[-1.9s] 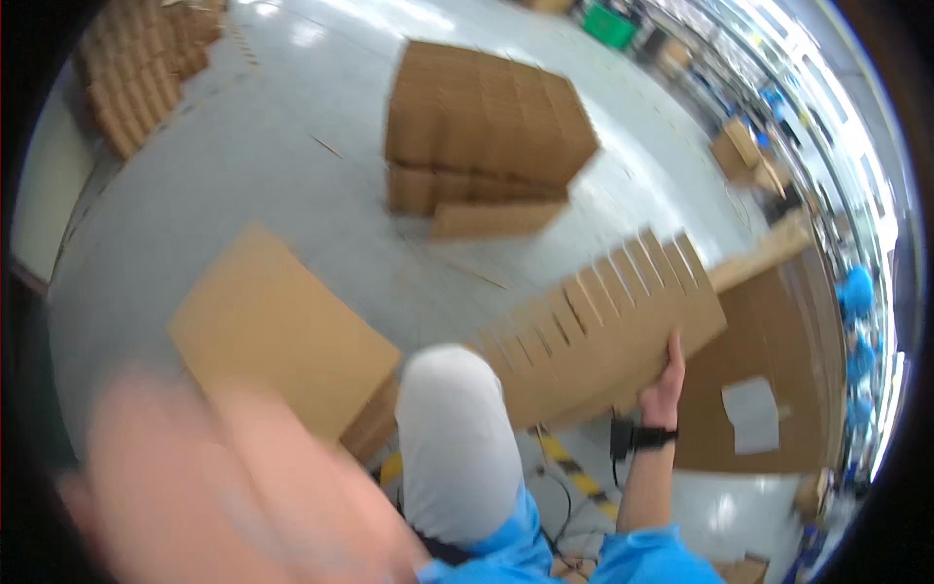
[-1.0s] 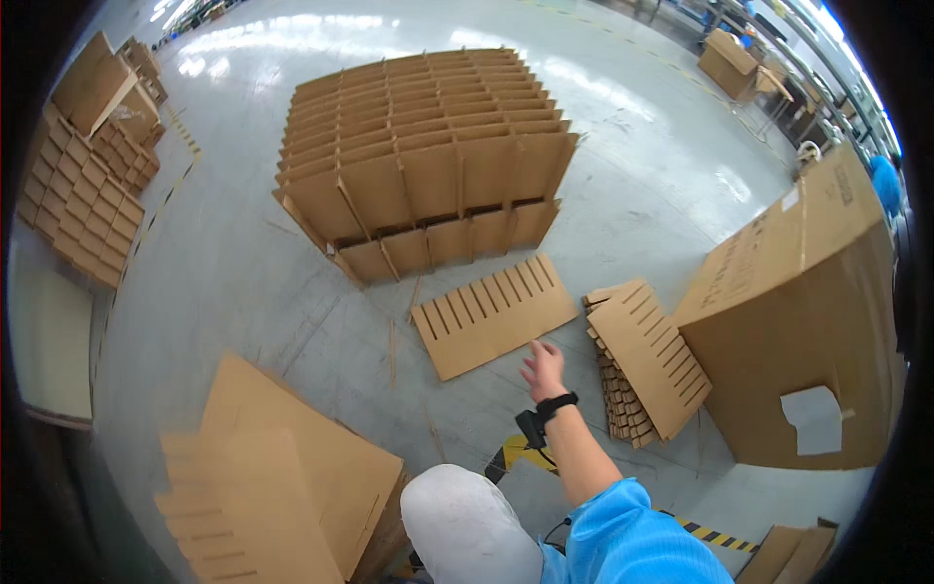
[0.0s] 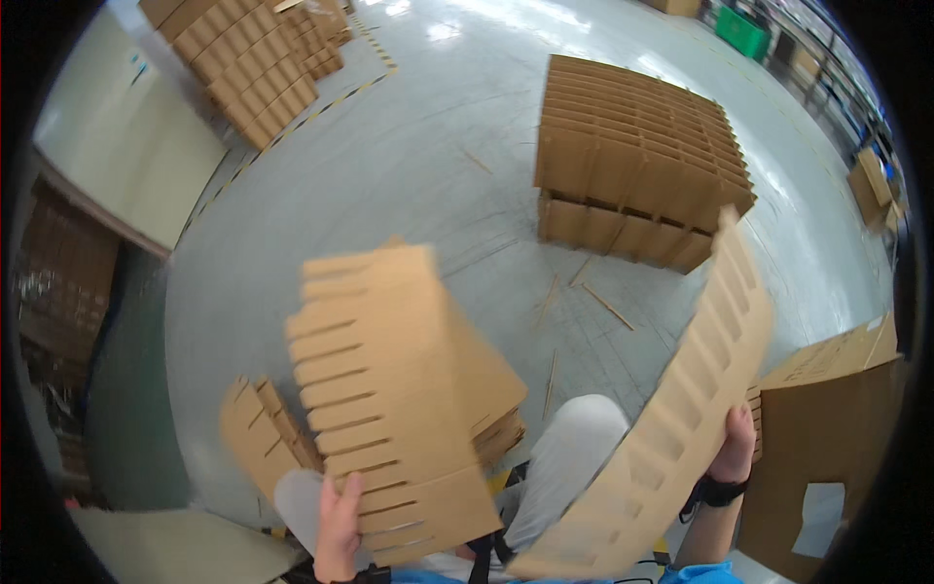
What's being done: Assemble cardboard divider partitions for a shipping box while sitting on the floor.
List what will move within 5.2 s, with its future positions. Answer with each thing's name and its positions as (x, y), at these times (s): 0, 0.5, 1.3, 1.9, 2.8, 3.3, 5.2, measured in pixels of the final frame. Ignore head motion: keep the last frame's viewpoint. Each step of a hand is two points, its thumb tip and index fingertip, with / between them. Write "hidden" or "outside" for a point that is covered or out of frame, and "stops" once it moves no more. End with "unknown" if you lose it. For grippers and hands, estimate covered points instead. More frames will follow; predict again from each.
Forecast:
bunch of comb-slotted cardboard dividers: (387, 401) (493, 358) (716, 384) (674, 318) (531, 366) (430, 350) (390, 398)
comb-slotted cardboard divider: (679, 423) outside hidden outside (254, 564) (279, 440) (399, 413)
long slotted cardboard strip: (260, 435) (260, 435) (260, 435) (260, 435) (260, 435) (276, 458) (312, 523)
long slotted cardboard strip: hidden hidden hidden hidden hidden (289, 459) (318, 521)
left hand: (356, 472)/(357, 455) (473, 572)/(482, 550) (415, 453)/(420, 452) (467, 477)/(449, 460) (261, 502)/(259, 488) (300, 507)/(276, 506) (275, 528)/(259, 492)
right hand: (738, 411)/(713, 380) (544, 541)/(553, 498) (726, 477)/(716, 457) (670, 486)/(682, 454) (582, 465)/(577, 451) (446, 422)/(446, 408) (306, 500)/(310, 464)

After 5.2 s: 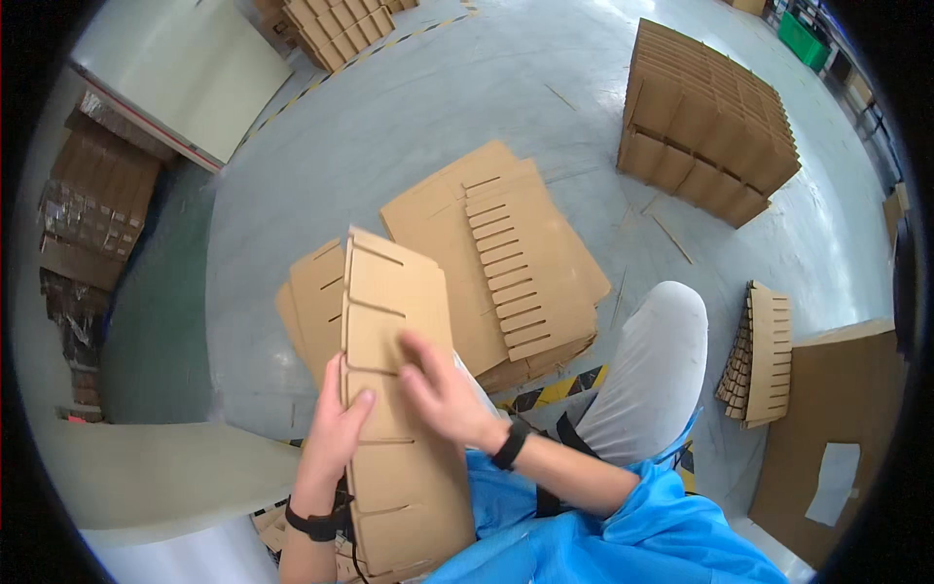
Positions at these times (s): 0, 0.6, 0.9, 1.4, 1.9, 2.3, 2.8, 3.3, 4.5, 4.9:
bunch of comb-slotted cardboard dividers: (525, 253) (535, 222) (564, 214) (554, 206) (542, 210) stops
comb-slotted cardboard divider: (531, 269) (542, 239) (571, 238) (568, 244) (568, 246) (586, 257) (644, 241) (576, 228) (554, 239) (553, 212)
long slotted cardboard strip: (401, 401) (437, 111) (480, 258) (467, 298) (457, 295) (450, 293) (422, 261) (406, 263) (389, 246) (389, 246)
long slotted cardboard strip: (398, 407) (433, 122) (474, 276) (468, 338) (456, 318) (454, 313) (456, 311) (456, 311) (441, 323) (434, 331)
left hand: (371, 395)/(355, 356) (337, 198)/(344, 146) (437, 277)/(452, 256) (449, 320)/(445, 309) (443, 297)/(431, 296) (448, 292)/(432, 275) (412, 271)/(415, 265) (402, 266)/(404, 260) (514, 324)/(514, 288) (490, 329)/(503, 319)
right hand: (411, 365)/(420, 325) (538, 304)/(555, 272) (563, 303)/(586, 266) (576, 271)/(607, 231) (589, 267)/(614, 232) (602, 248)/(605, 244) (684, 253)/(677, 236) (592, 205)/(602, 211) (529, 194)/(550, 199) (534, 159)/(551, 161)

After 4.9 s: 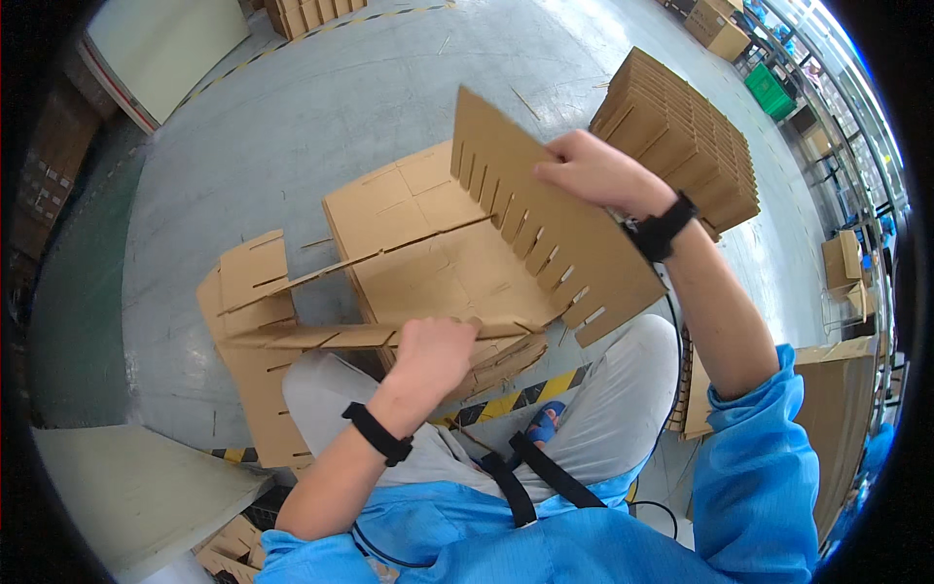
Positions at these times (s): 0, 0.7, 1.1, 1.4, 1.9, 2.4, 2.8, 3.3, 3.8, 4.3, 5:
comb-slotted cardboard divider: (547, 226) (571, 202) (565, 199) (548, 201) (548, 202) (540, 202) (534, 203) (518, 216) (516, 212) (509, 205) (484, 173)
long slotted cardboard strip: (358, 263) (358, 263) (358, 263) (358, 263) (358, 263) (358, 263) (358, 263) (358, 263) (358, 263) (377, 214) (426, 202)
long slotted cardboard strip: (382, 336) (391, 339) (387, 340) (377, 343) (383, 340) (381, 340) (383, 341) (382, 345) (407, 344) stops
left hand: (456, 341)/(467, 330) (480, 330)/(489, 319) (479, 333)/(487, 324) (478, 337)/(488, 322) (477, 334)/(490, 324) (480, 335)/(487, 326) (480, 336)/(487, 325) (481, 339)/(489, 328) (439, 300)/(427, 251) (353, 262)/(359, 239) (362, 246)/(361, 240)
right hand: (541, 168)/(551, 174) (586, 162)/(584, 172) (577, 148)/(578, 164) (559, 151)/(559, 171) (559, 157)/(563, 171) (554, 163)/(557, 176) (550, 173)/(555, 184) (533, 200)/(539, 207) (529, 209)/(534, 211) (523, 213)/(530, 219) (498, 189)/(498, 190)

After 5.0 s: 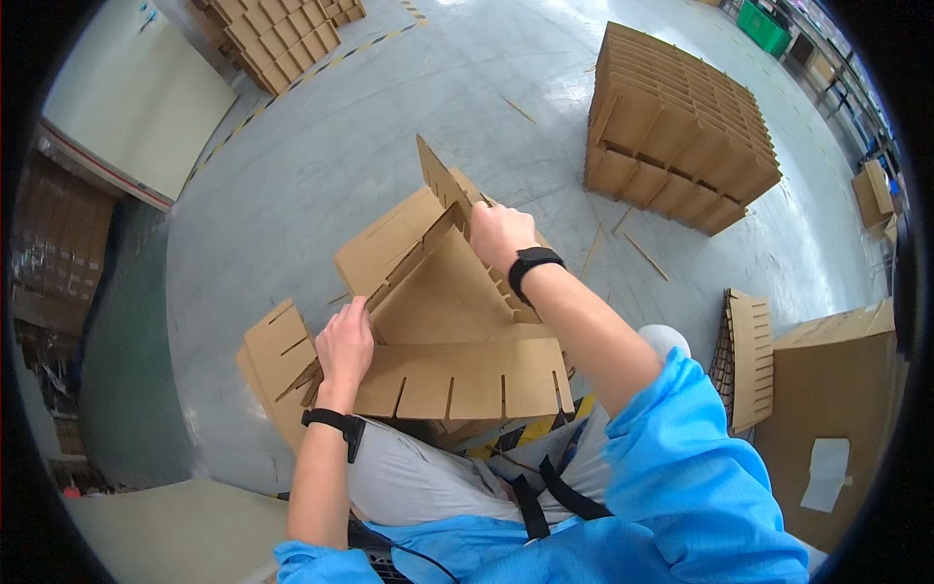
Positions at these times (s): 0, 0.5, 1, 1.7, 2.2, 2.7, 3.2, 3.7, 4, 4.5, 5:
comb-slotted cardboard divider: (464, 212) (468, 232) (398, 115) (578, 399) (524, 391) (707, 376) (661, 391) (602, 368) (527, 410) (491, 444) (429, 350)
long slotted cardboard strip: (391, 280) (383, 279) (333, 265) (439, 533) (533, 527) (523, 463) (519, 474) (398, 425) (410, 472) (387, 473) (280, 460)
long slotted cardboard strip: (438, 383) (438, 383) (542, 348) (468, 370) stops
left hand: (362, 311)/(362, 304) (352, 304)/(347, 295) (308, 258)/(302, 242) outside/(412, 566) (500, 490)/(485, 469) (486, 440)/(475, 412) (483, 445)/(471, 425) (382, 437)/(368, 421) (398, 471)/(393, 445) (380, 473)/(370, 440) (241, 374)/(248, 339)
right hand: (481, 225)/(483, 224) (481, 438)/(469, 443) (606, 332)/(598, 319) (612, 398)/(584, 353) (623, 420)/(643, 408) (755, 432)/(764, 404) (708, 442)/(716, 431) (639, 385)/(673, 338) (571, 470)/(588, 437) (496, 446)/(531, 435) (575, 362)/(514, 314)

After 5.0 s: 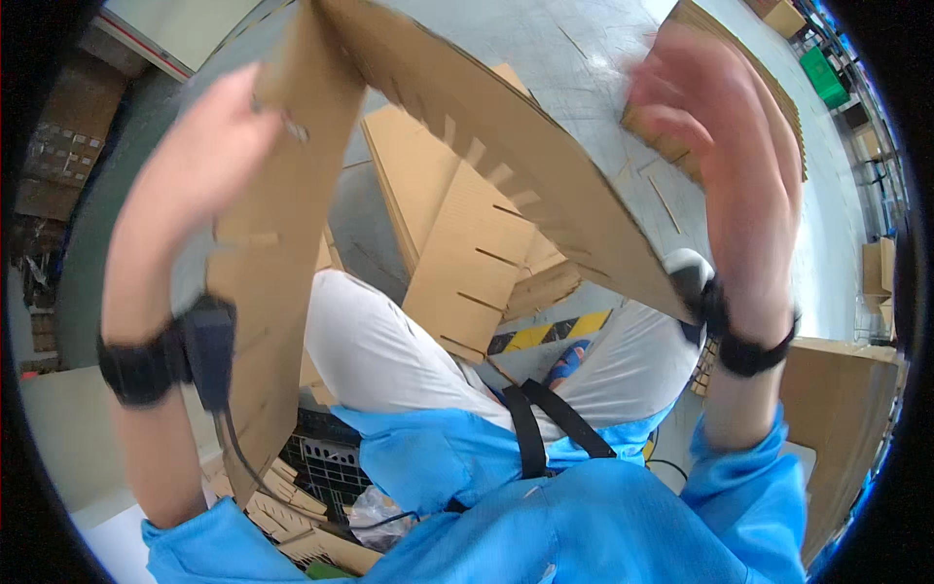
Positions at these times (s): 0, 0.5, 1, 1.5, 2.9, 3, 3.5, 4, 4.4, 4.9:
comb-slotted cardboard divider: (504, 146) (480, 23) (432, 63) (461, 81) (441, 61) (445, 72) (449, 81) (474, 69) (470, 81) (488, 102)
long slotted cardboard strip: (274, 248) (329, 187) (390, 241) (425, 264) (399, 243) (399, 249) (406, 260) (444, 235) (435, 245) (439, 254)
long slotted cardboard strip: (474, 263) (483, 228) (561, 186) (575, 168) (571, 120) (573, 129) (587, 183) (525, 107) (520, 116) (533, 118)
left hand: (282, 113)/(302, 91) (367, 43)/(371, 41) (376, 116)/(373, 122) (433, 72)/(422, 44) (404, 61)/(415, 41) (410, 70)/(424, 52) (409, 80)/(418, 61) (508, 36)/(494, 17) (504, 47)/(499, 30) (537, 54)/(517, 55)
right hand: (714, 81)/(652, 57) (478, 292)/(473, 297) (586, 270)/(591, 264) (577, 179)/(581, 189) (584, 153)/(589, 153) (584, 158)/(589, 162) (551, 71)/(568, 70) (529, 130)/(533, 132) (529, 143)/(535, 145) (536, 136)/(539, 137)

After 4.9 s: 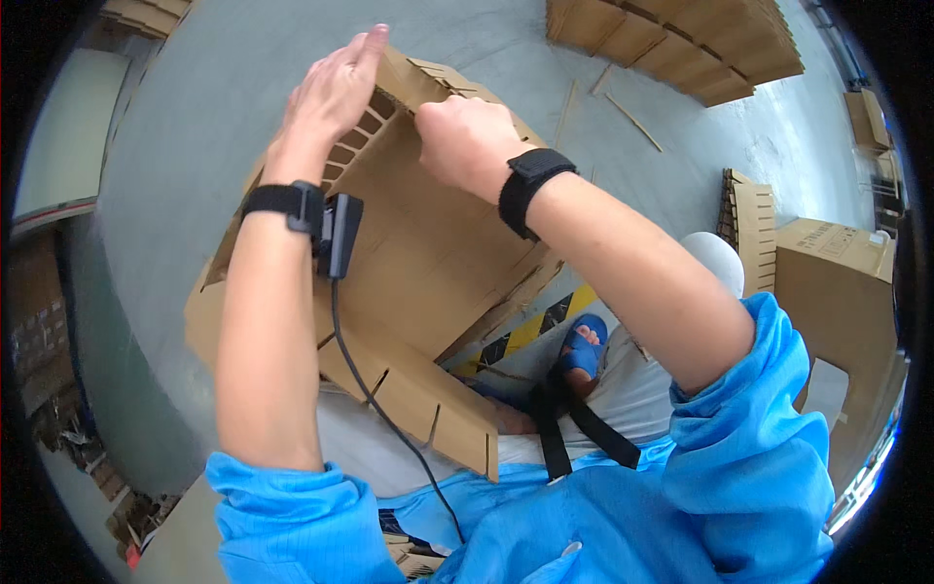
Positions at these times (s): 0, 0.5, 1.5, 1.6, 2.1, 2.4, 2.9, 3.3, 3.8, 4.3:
comb-slotted cardboard divider: (350, 139) (248, 208) (287, 119) (297, 112) (294, 124) stops
long slotted cardboard strip: (387, 380) (395, 403) (334, 322) (339, 315) (330, 323) stops
long slotted cardboard strip: (423, 114) (475, 187) (489, 166) stops
left hand: (382, 36)/(364, 40) (329, 76)/(303, 55) (365, 332)/(322, 309) (371, 334)/(327, 310) (316, 458)/(290, 438) (345, 493)/(327, 480) (348, 567)/(323, 556) outside/(409, 575) outside (333, 559)/(313, 541)
right hand: (435, 151)/(440, 146) (520, 253)/(535, 232) (662, 280)/(663, 254) (683, 278)/(688, 247) (711, 336)/(726, 297) (724, 383)/(739, 350) unknown

